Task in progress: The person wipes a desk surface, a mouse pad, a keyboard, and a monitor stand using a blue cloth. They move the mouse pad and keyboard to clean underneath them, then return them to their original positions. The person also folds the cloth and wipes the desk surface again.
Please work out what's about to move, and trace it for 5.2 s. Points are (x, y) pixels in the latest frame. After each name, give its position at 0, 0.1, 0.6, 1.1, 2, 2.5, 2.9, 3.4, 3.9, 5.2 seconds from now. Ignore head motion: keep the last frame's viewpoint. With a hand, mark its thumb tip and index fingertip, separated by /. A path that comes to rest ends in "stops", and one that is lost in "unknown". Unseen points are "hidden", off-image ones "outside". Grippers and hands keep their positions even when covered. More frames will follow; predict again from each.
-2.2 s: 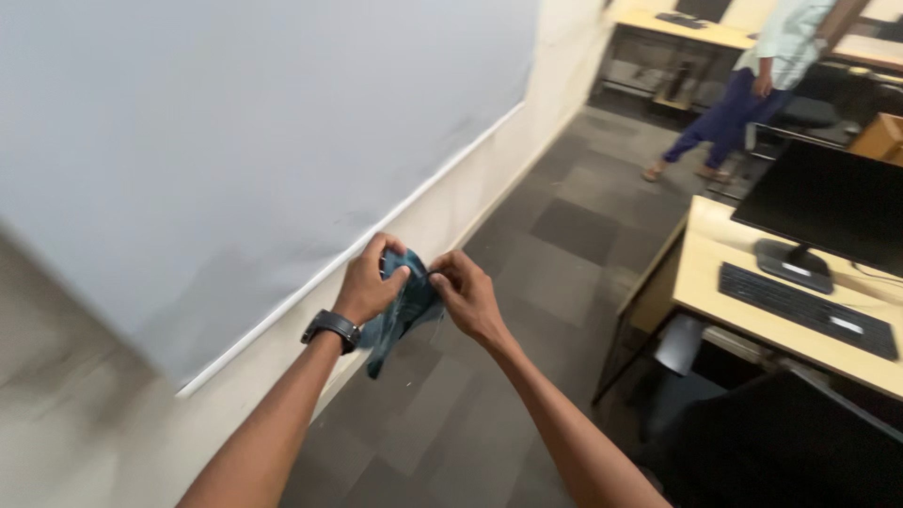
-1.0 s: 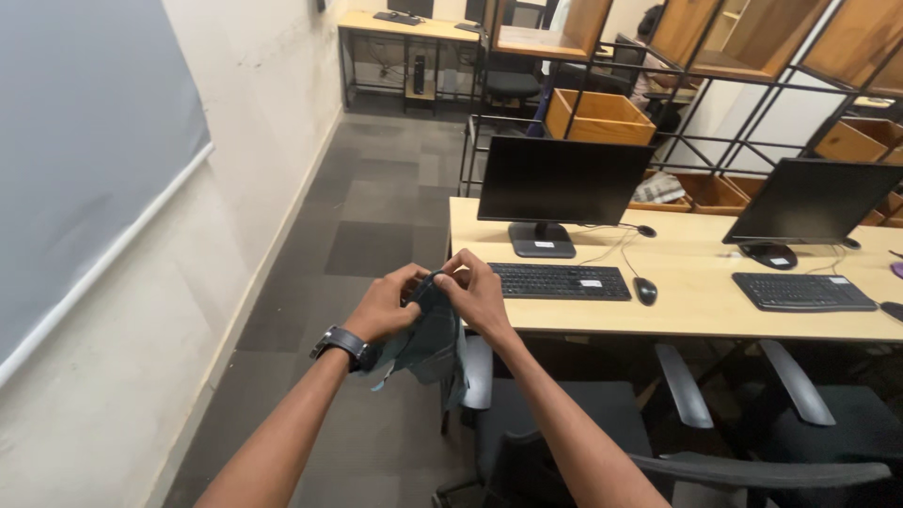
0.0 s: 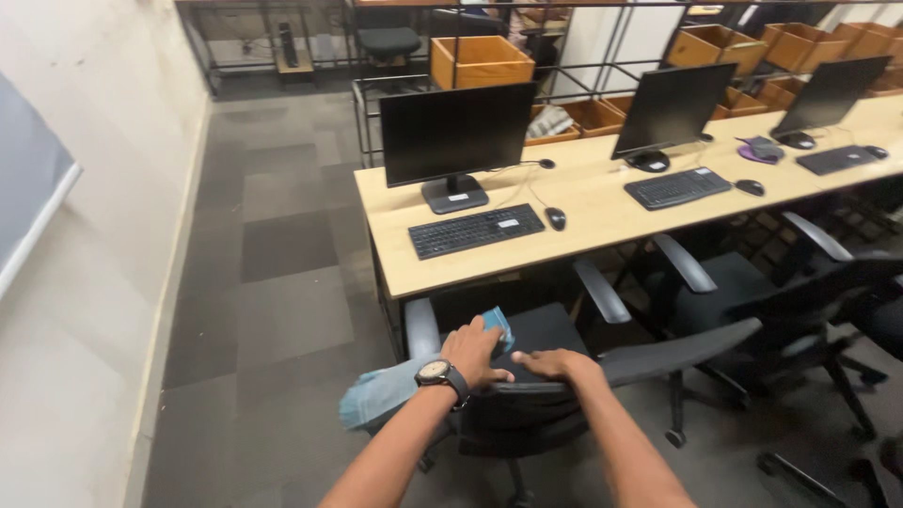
blue plaid cloth: (412, 378) (421, 401) outside outside outside outside (209, 364) (76, 97) (257, 216) (419, 234)
black office chair: (525, 370) (513, 365) (535, 417) outside (589, 474) (589, 474) (589, 474) hidden hidden hidden
left hand: (510, 380)/(500, 335) (518, 367)/(502, 361) outside/(549, 490) outside outside (146, 460)/(152, 445) (163, 287)/(162, 280) (49, 156)/(50, 158) (210, 179)/(207, 185) (400, 226)/(389, 216)
right hand: (515, 359)/(533, 356) (514, 374)/(531, 365) (532, 457)/(549, 444) outside outside (220, 478)/(235, 438) (271, 301)/(276, 295) (151, 140)/(139, 141) (296, 168)/(296, 174) (449, 228)/(440, 218)

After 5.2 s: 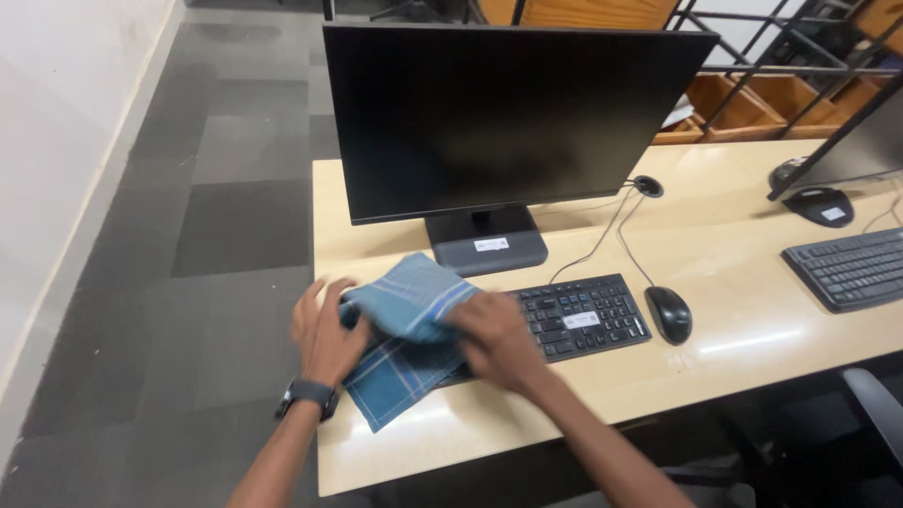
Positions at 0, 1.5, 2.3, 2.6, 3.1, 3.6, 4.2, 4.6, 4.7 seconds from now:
blue plaid cloth: (406, 332) (411, 337) (411, 337) (411, 337) (411, 337) (411, 337) (411, 337) (425, 335) (421, 332)
left hand: (369, 312)/(350, 285) (473, 447)/(515, 406) (563, 451)/(543, 363) (574, 413)/(536, 350) (569, 389)/(528, 333) (552, 383)/(518, 334) (500, 358)/(454, 327) (499, 361)/(473, 342) (497, 343)/(471, 341)
right hand: (469, 345)/(452, 322) (577, 371)/(567, 366) (630, 392)/(642, 364) (620, 380)/(627, 348) (630, 379)/(632, 354) (572, 392)/(547, 403) (526, 384)/(525, 332) (512, 367)/(519, 313) (510, 365)/(515, 307)

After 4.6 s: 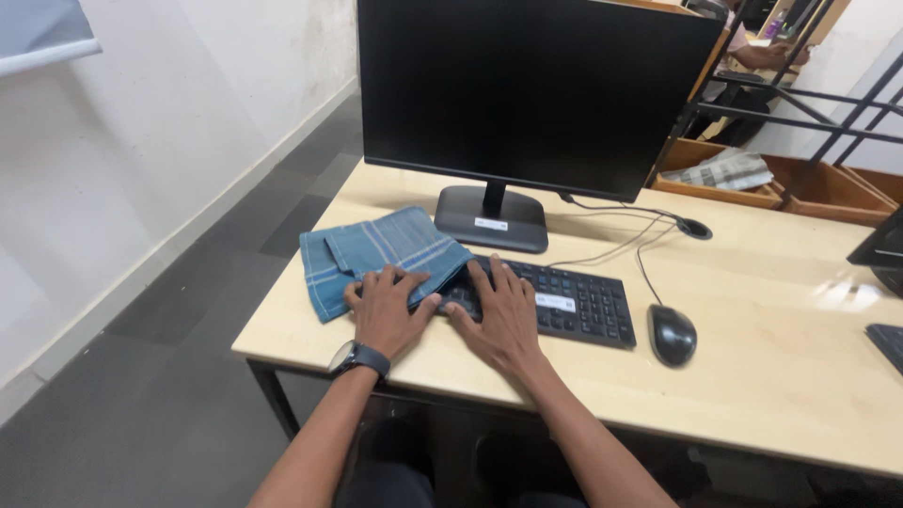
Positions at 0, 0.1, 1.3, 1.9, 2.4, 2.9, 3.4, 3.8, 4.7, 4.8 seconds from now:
blue plaid cloth: (381, 258) (379, 255) (513, 260) (526, 259) (531, 249) (524, 255) (535, 247) (527, 248) (556, 221) (558, 225)
left hand: (438, 297)/(423, 279) (441, 277)/(423, 279) (497, 213)/(484, 208) (491, 208)/(483, 202) (476, 234)/(462, 239) (469, 232)/(462, 233) (498, 232)/(493, 201) (509, 207)/(495, 180) (553, 196)/(570, 162) (556, 189)/(567, 162)
right hand: (450, 309)/(475, 262) (446, 302)/(470, 251) (563, 230)/(588, 208) (591, 222)/(597, 229) (487, 258)/(487, 230) (513, 218)/(508, 215) (507, 223)/(504, 211) (543, 187)/(540, 175) (580, 173)/(580, 167) (582, 176)/(582, 172)

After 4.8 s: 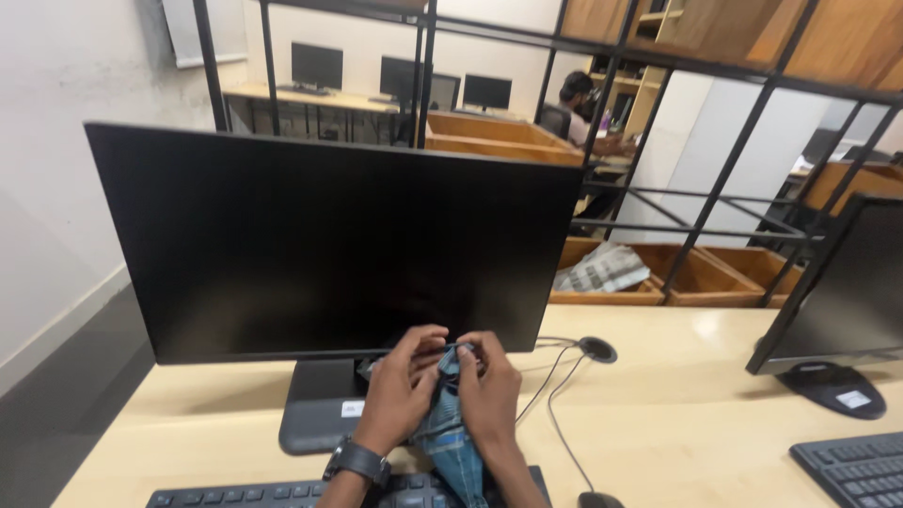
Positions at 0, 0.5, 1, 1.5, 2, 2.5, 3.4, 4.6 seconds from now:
blue plaid cloth: (446, 416) (444, 438) (351, 419) (424, 443) (437, 451) (435, 451) (440, 385) (446, 401)
left hand: (436, 369)/(443, 331) (437, 386)/(436, 375) (199, 360)/(220, 349) (438, 382)/(435, 386) (468, 362)/(463, 365) (453, 346)/(453, 345) (402, 279)/(412, 282) (378, 381)/(375, 365)
right hand: (465, 347)/(463, 339) (451, 364)/(457, 361) (482, 362)/(481, 367) (468, 369)/(466, 369) (478, 366)/(475, 365) (456, 366)/(470, 329) (509, 362)/(500, 352) (498, 299)/(487, 301)

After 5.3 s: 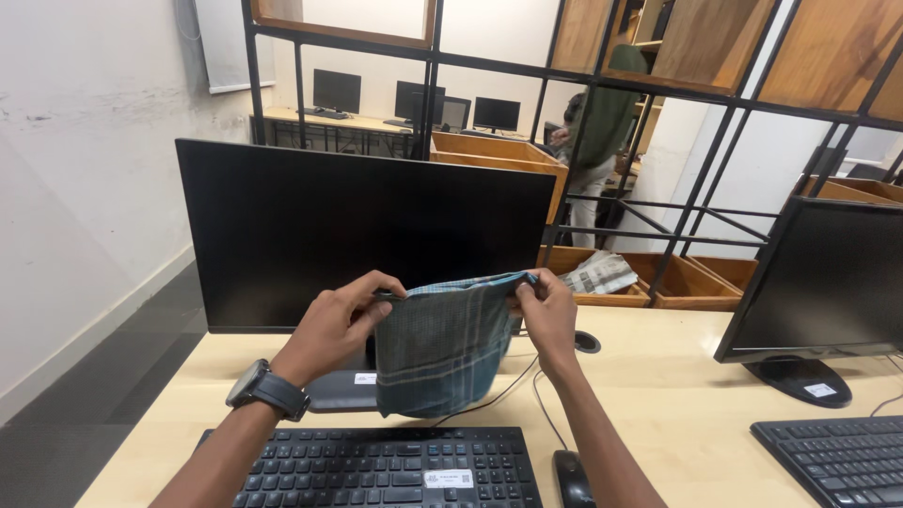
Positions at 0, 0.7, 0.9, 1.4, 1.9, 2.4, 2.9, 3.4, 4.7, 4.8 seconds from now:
blue plaid cloth: (443, 346) (411, 354) (426, 352) (396, 344) (392, 402) (404, 406) (394, 398) (397, 409) (394, 393) (393, 392)
left hand: (388, 309)/(400, 295) (350, 294)/(350, 294) (337, 292)/(338, 278) (323, 272)/(328, 288) (363, 361)/(353, 340) (377, 383)/(367, 351) (352, 365)/(341, 373) (368, 419)/(340, 369) (370, 351)/(357, 355) (371, 354)/(352, 378)
right hand: (523, 284)/(513, 280) (483, 308)/(486, 311) (480, 303)/(486, 305) (479, 305)/(482, 308) (417, 368)/(431, 330) (430, 383)/(436, 346) (451, 379)/(434, 362) (425, 400)/(443, 388) (369, 354)/(404, 338) (370, 358)/(401, 336)

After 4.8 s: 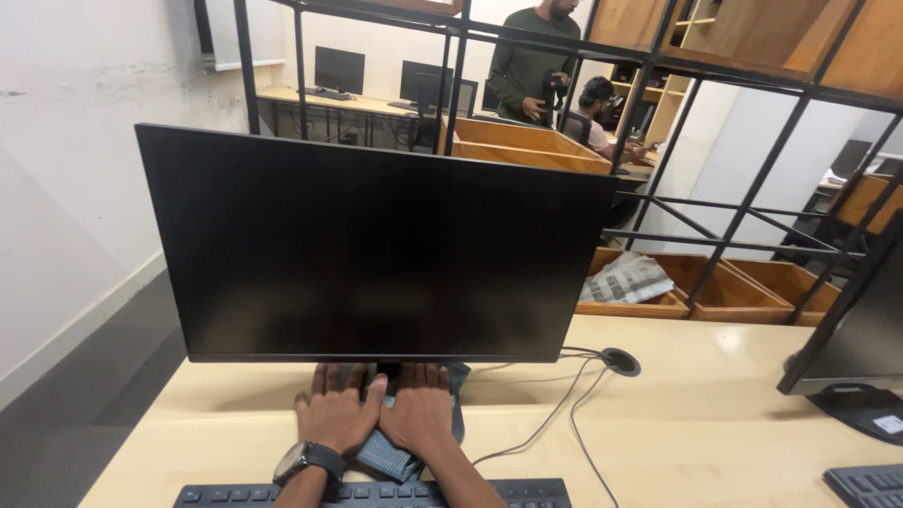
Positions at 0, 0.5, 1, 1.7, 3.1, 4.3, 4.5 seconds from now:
blue plaid cloth: (406, 428) (414, 438) (416, 433) (416, 439) (420, 436) (427, 421) (432, 430)
left hand: (381, 382)/(358, 406) (396, 390)/(370, 367) (398, 389)/(367, 355) (399, 387)/(369, 362) stops
right hand: (380, 388)/(415, 359) (387, 403)/(414, 365) (387, 402)/(413, 362) (388, 415)/(413, 369) (396, 402)/(421, 366) (412, 380)/(419, 358) (409, 394)/(412, 371)

